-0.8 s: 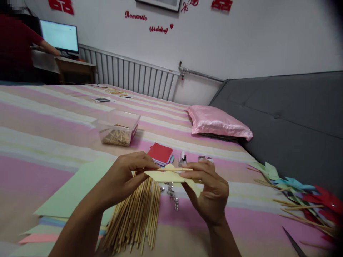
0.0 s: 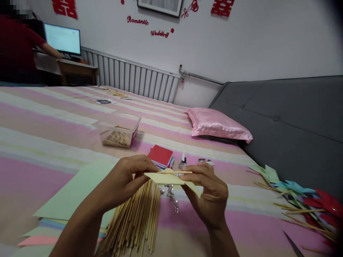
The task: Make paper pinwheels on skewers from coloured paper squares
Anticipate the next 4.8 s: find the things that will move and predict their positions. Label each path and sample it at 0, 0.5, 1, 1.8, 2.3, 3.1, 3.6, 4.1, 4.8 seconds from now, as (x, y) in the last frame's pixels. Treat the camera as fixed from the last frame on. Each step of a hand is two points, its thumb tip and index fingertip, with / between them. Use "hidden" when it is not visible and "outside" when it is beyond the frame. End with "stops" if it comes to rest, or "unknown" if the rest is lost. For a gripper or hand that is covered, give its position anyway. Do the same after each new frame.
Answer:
yellow paper pinwheel: (171, 178) (171, 178) (170, 179) (170, 180) (171, 179) (171, 179) (171, 179) (185, 167) (183, 149)
wooden skewer: (171, 172) (171, 172) (170, 173) (170, 173) (170, 174) (168, 172) (167, 173) (161, 170) (158, 161)
left hand: (148, 173)/(160, 174) (148, 173)/(160, 175) (147, 174)/(159, 176) (145, 175)/(158, 179) (147, 173)/(156, 175) (147, 170)/(156, 170) (149, 171)/(157, 172) (154, 172)/(156, 181) (153, 165)/(156, 173)
right hand: (182, 179)/(181, 179) (181, 179)/(180, 179) (180, 181)/(181, 182) (180, 182)/(180, 182) (179, 184)/(180, 184) (180, 183)/(180, 183) (181, 180)/(189, 180) (189, 170)/(196, 166) (198, 164)/(198, 164)

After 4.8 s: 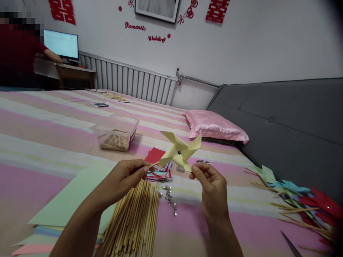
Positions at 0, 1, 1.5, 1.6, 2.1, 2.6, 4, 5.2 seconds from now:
yellow paper pinwheel: (180, 152) (184, 156) (185, 155) (185, 155) (186, 160) (198, 165) (183, 133) outside
wooden skewer: (155, 164) (160, 166) (161, 165) (161, 165) (161, 169) (172, 173) (174, 166) outside
left hand: (150, 168)/(154, 176) (153, 172)/(157, 177) (154, 171)/(158, 175) (154, 171)/(158, 176) (155, 173)/(159, 179) (167, 178)/(170, 185) (180, 176)/(181, 175) outside
right hand: (194, 166)/(195, 166) (198, 164)/(202, 159) (183, 170)/(187, 165) (183, 171)/(187, 166) (205, 164)/(207, 159) (196, 164)/(194, 163) (167, 213)/(169, 205) outside

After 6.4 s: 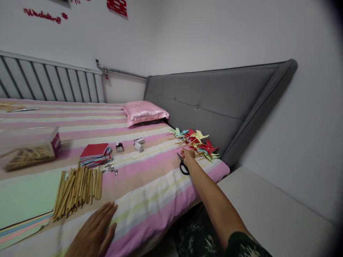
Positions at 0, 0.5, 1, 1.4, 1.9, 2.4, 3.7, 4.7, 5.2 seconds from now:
yellow paper pinwheel: (199, 136) (200, 143) stops
small stack of coloured paper squares: (94, 150) (94, 150) (94, 150) (94, 150) (94, 150) (86, 159) (104, 140) (131, 163) (123, 156)
purple paper square: hidden hidden hidden hidden hidden hidden (110, 138) (138, 163) (137, 163)
left hand: (115, 227)/(116, 207) (114, 228)/(117, 206) (112, 230)/(115, 210) (108, 237)/(114, 216) (105, 243)/(111, 219) (108, 243)/(111, 220) (107, 242)/(109, 220) (85, 138)/(91, 135) (55, 143)/(60, 145)

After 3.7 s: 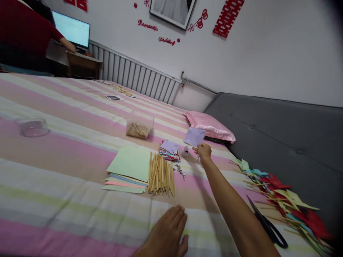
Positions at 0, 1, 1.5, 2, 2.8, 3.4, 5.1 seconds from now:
small stack of coloured paper squares: (195, 138) (222, 176) (222, 166) stops
purple paper square: (195, 137) (212, 175) (207, 173) (207, 171) (221, 153) (205, 160) (205, 164)
left hand: (189, 238)/(189, 216) (211, 137)/(210, 135) (181, 129)/(183, 132) (182, 131)/(183, 134) (198, 146)/(196, 155) (208, 155)/(206, 157) (211, 162)/(206, 166)
right hand: (194, 142)/(196, 142) (220, 175)/(220, 168) (211, 185)/(208, 172) (212, 179)/(209, 176) (230, 155)/(228, 154) (211, 163)/(211, 164) (207, 166)/(210, 169)

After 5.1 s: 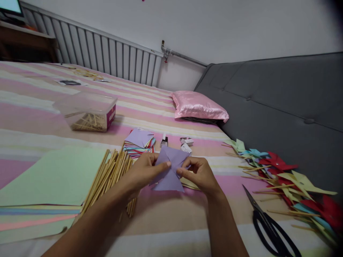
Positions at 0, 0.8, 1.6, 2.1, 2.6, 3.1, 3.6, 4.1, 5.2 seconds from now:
purple paper square: (171, 168) (172, 168) (172, 164) (172, 165) (158, 151) (164, 156) (166, 155) (167, 154) (173, 158)
left hand: (177, 167)/(172, 172) (177, 169)/(173, 174) (176, 166)/(174, 164) (175, 167)/(173, 161) (160, 150)/(157, 143) (165, 154)/(163, 149) (169, 155)/(167, 149) (171, 155)/(168, 151) (171, 155)/(173, 154)
right hand: (176, 170)/(182, 174) (175, 168)/(181, 173) (178, 161)/(188, 139) (177, 162)/(186, 140) (184, 159)/(185, 149) (171, 170)/(170, 166) (172, 159)/(173, 164) (173, 157)/(175, 163) (178, 155)/(187, 142)

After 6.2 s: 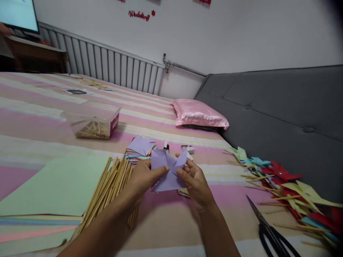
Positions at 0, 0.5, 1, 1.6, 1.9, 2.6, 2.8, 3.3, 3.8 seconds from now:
purple paper square: (170, 170) (171, 170) (171, 170) (170, 174) (165, 167) (164, 162) (167, 162) (169, 162) (170, 163)
left hand: (173, 169)/(173, 165) (172, 168)/(172, 166) (171, 170)/(171, 167) (173, 174)/(175, 167) (167, 165)/(167, 163) (166, 161)/(166, 157) (168, 162)/(168, 159) (171, 163)/(171, 159) (172, 166)/(170, 161)
right hand: (177, 169)/(176, 155) (178, 166)/(175, 164) (176, 167)/(175, 165) (181, 164)/(178, 162) (182, 163)/(186, 152) (169, 176)/(167, 174) (172, 168)/(171, 173) (173, 167)/(177, 172) (171, 170)/(174, 176)

